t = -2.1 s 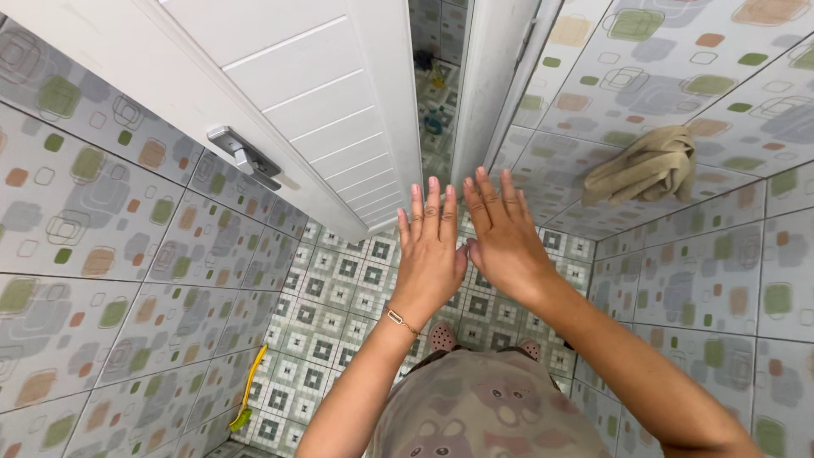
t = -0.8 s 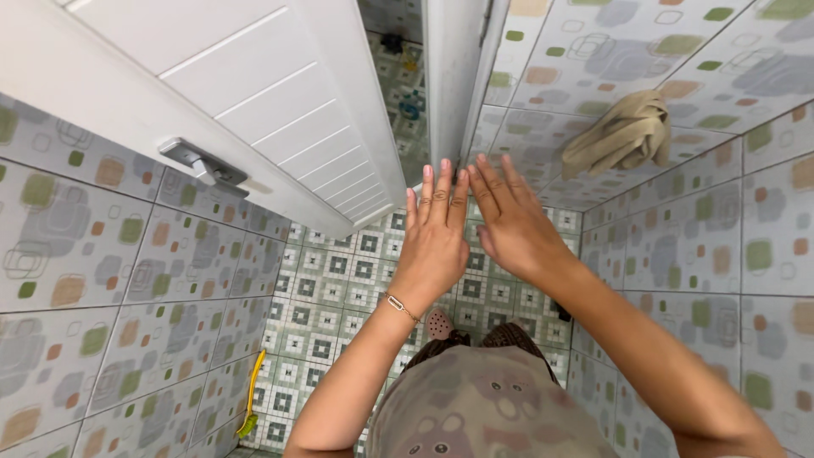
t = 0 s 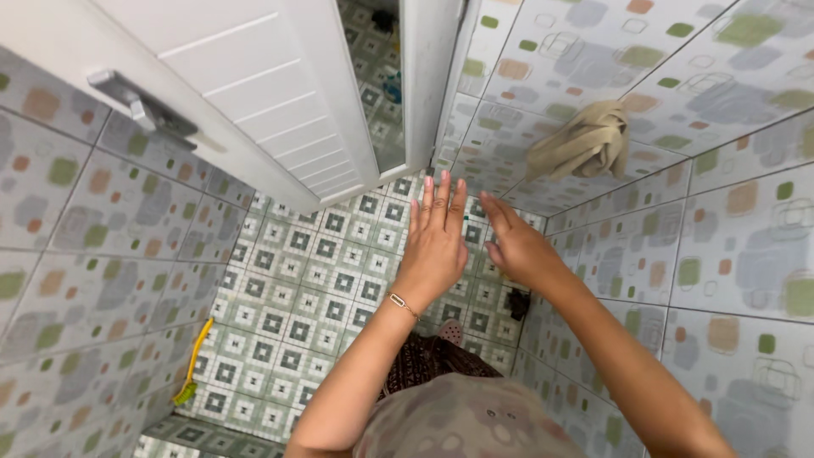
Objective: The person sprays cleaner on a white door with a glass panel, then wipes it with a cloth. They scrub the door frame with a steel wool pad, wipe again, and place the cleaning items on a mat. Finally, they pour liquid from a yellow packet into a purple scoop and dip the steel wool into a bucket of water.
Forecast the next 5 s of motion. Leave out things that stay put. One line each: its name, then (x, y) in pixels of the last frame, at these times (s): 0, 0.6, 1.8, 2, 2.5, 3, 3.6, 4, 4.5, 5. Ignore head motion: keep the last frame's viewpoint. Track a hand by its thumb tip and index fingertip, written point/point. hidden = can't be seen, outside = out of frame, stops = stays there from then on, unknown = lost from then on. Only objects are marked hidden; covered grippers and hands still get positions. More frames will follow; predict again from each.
blue spray bottle with white trigger head: hidden (444, 236) (444, 236) (444, 236) (444, 230) (390, 211) (340, 164) (311, 129) (280, 65) (336, 44)
left hand: (457, 241)/(459, 183) (387, 238)/(387, 196) (398, 227)/(398, 201) (402, 231)/(402, 207) (396, 235)/(396, 213) (399, 236)/(383, 196) (377, 191)/(361, 150) (376, 161)/(343, 99) (310, 172)/(293, 132) (350, 227)/(342, 205)
right hand: (488, 246)/(484, 196) (427, 241)/(429, 204) (440, 224)/(438, 205) (451, 227)/(460, 208) (450, 230)/(457, 221) (395, 209)/(400, 197) (332, 174)/(353, 116) (313, 99)/(322, 61) outside outside

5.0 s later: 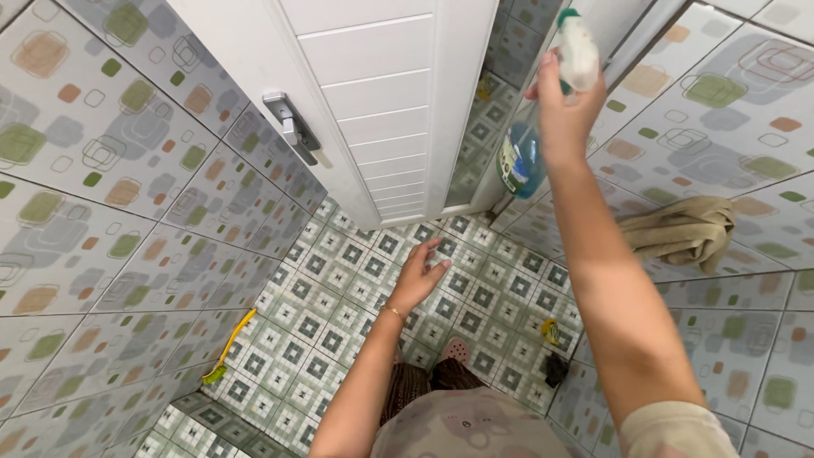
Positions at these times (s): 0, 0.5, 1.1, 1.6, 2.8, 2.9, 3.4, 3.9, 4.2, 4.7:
blue spray bottle with white trigger head: (534, 127) (527, 176) (517, 222) (505, 252) (522, 180) (514, 205) (492, 268) (474, 273) (473, 281) (471, 267)
left hand: (447, 263)/(440, 240) (457, 267)/(449, 244) (443, 273)/(435, 248) (437, 276)/(428, 252) (433, 287)/(429, 263) (431, 289)/(427, 265) (420, 296)/(418, 272) (421, 299)/(419, 276) (430, 304)/(429, 281) (438, 296)/(435, 276)
right hand: (549, 52)/(549, 49) (522, 118)/(526, 108) (516, 168)/(522, 164) (501, 201)/(508, 195) (535, 119)/(547, 101) (518, 154)/(529, 142) (491, 219)/(498, 216) (477, 233)/(483, 229) (473, 246)/(481, 240) (468, 235)/(476, 230)

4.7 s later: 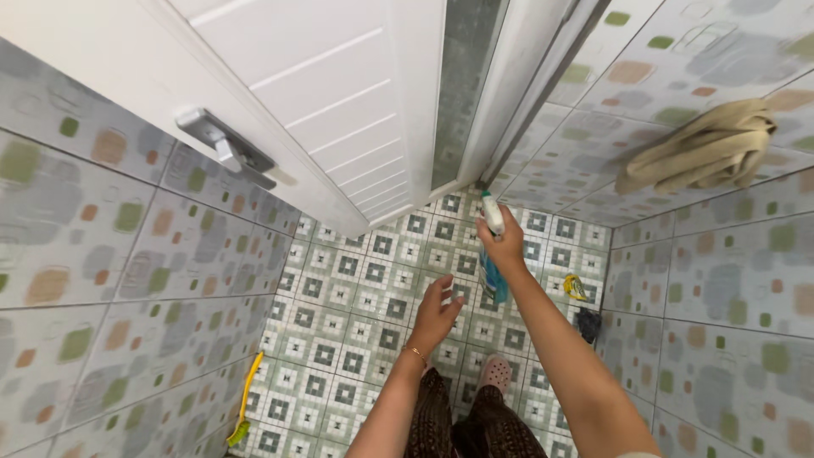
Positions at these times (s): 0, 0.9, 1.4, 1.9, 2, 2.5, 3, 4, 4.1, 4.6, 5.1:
blue spray bottle with white trigger head: (493, 257) (471, 237) (462, 239) (458, 250) (462, 253) (489, 249) stops
beige cloth: (703, 149) (703, 149) (703, 149) (703, 149) (703, 149) (703, 149) (703, 149) (703, 149) (703, 149) (703, 149) (663, 174)
left hand: (462, 298)/(452, 275) (449, 272)/(440, 258) (447, 256)/(439, 242) (464, 265)/(454, 243) (466, 261)/(457, 243) (473, 272)/(463, 251) (470, 268)/(460, 249) (468, 259)/(459, 240) (466, 258)/(455, 239) (461, 260)/(450, 240) (510, 264)/(499, 228)
right hand: (478, 220)/(485, 211) (463, 207)/(467, 202) (456, 214)/(458, 210) (453, 267)/(459, 232) (460, 268)/(464, 239) (490, 243)/(496, 237) (493, 242)/(508, 237) unknown

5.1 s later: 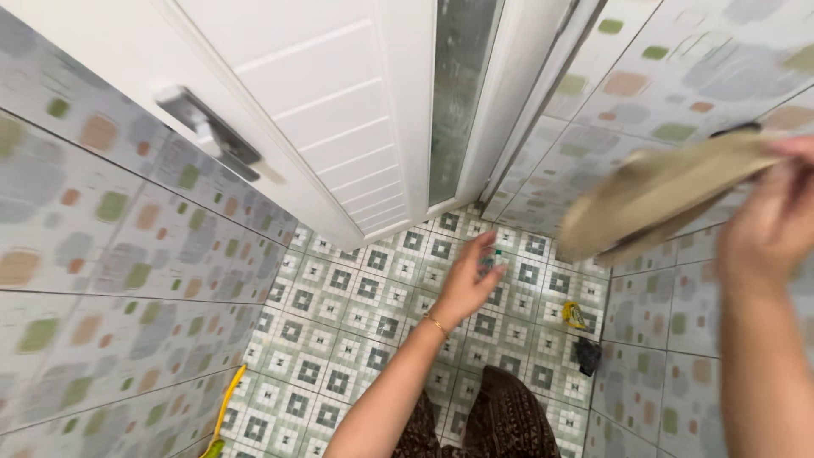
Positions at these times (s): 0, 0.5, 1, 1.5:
beige cloth: (630, 187) (527, 238) (450, 228) (515, 104)
left hand: (501, 269)/(490, 231) (470, 251)/(479, 239) (447, 213)/(472, 198) (263, 56)/(188, 5)

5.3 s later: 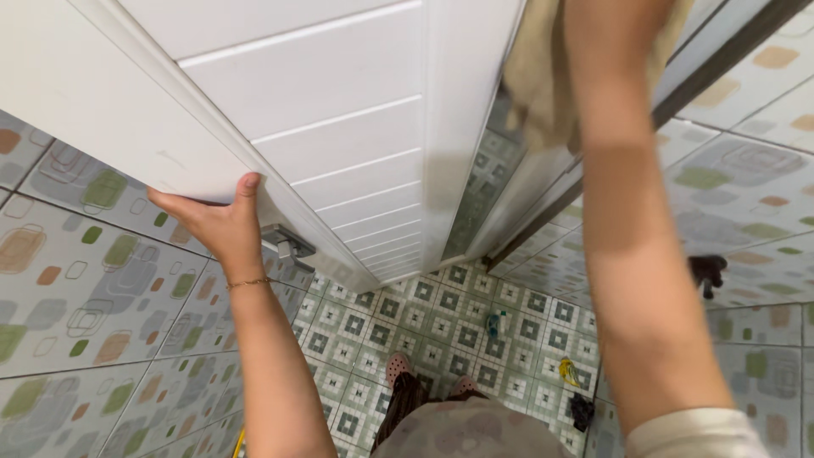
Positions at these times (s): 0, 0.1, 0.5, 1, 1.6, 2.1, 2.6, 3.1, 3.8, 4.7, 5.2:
beige cloth: hidden (525, 87) (508, 134) (530, 85) (512, 141) (509, 143) (506, 145) (488, 132) (479, 178) (456, 229) (453, 238)
white door with glass panel: (350, 127) (350, 127) (348, 127) (346, 125) (355, 137) (355, 141) (359, 147) (358, 152) (363, 175) (393, 239) (395, 240)
left hand: (260, 172)/(155, 174) (260, 173)/(155, 173) (259, 166)/(152, 166) (250, 164)/(145, 185) (287, 165)/(154, 180) (287, 166)/(152, 177) (289, 167)/(157, 175) (288, 170)/(160, 178) (280, 203)/(189, 205) (285, 227)/(273, 230) (296, 231)/(274, 236)

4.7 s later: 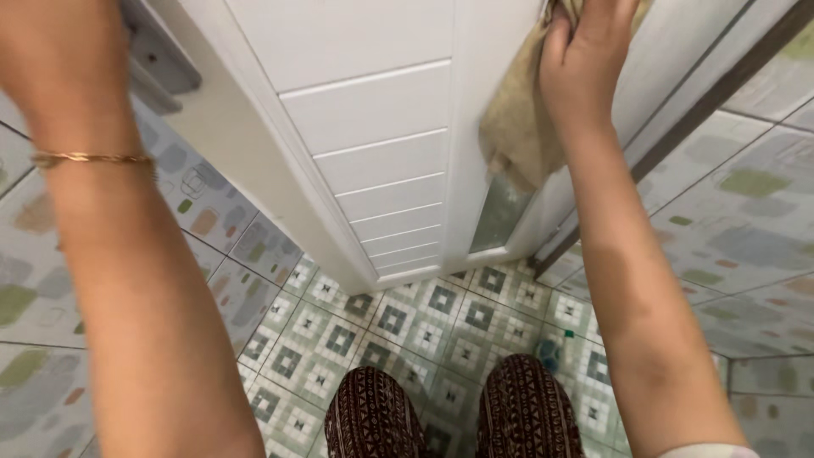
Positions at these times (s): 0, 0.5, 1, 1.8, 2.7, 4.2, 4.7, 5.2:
beige cloth: (524, 108) (514, 135) (544, 107) (523, 127) (507, 133) (502, 166) (508, 151) (513, 137)
white door with glass panel: (388, 127) (393, 139) (396, 140) (391, 151) (396, 142) (392, 140) (386, 133) (385, 137)
left hand: outside (153, 41)/(62, 6) (462, 145)/(435, 91) (465, 139)/(442, 97) (313, 144)/(249, 146) (310, 153)/(255, 141) (308, 153)/(252, 140) (306, 153)/(248, 144)
right hand: (562, 19)/outside (534, 90)/(544, 45) (579, 25)/(596, 8) (549, 40)/(557, 21) (536, 58)/(548, 36) (514, 152)/(516, 114) unknown

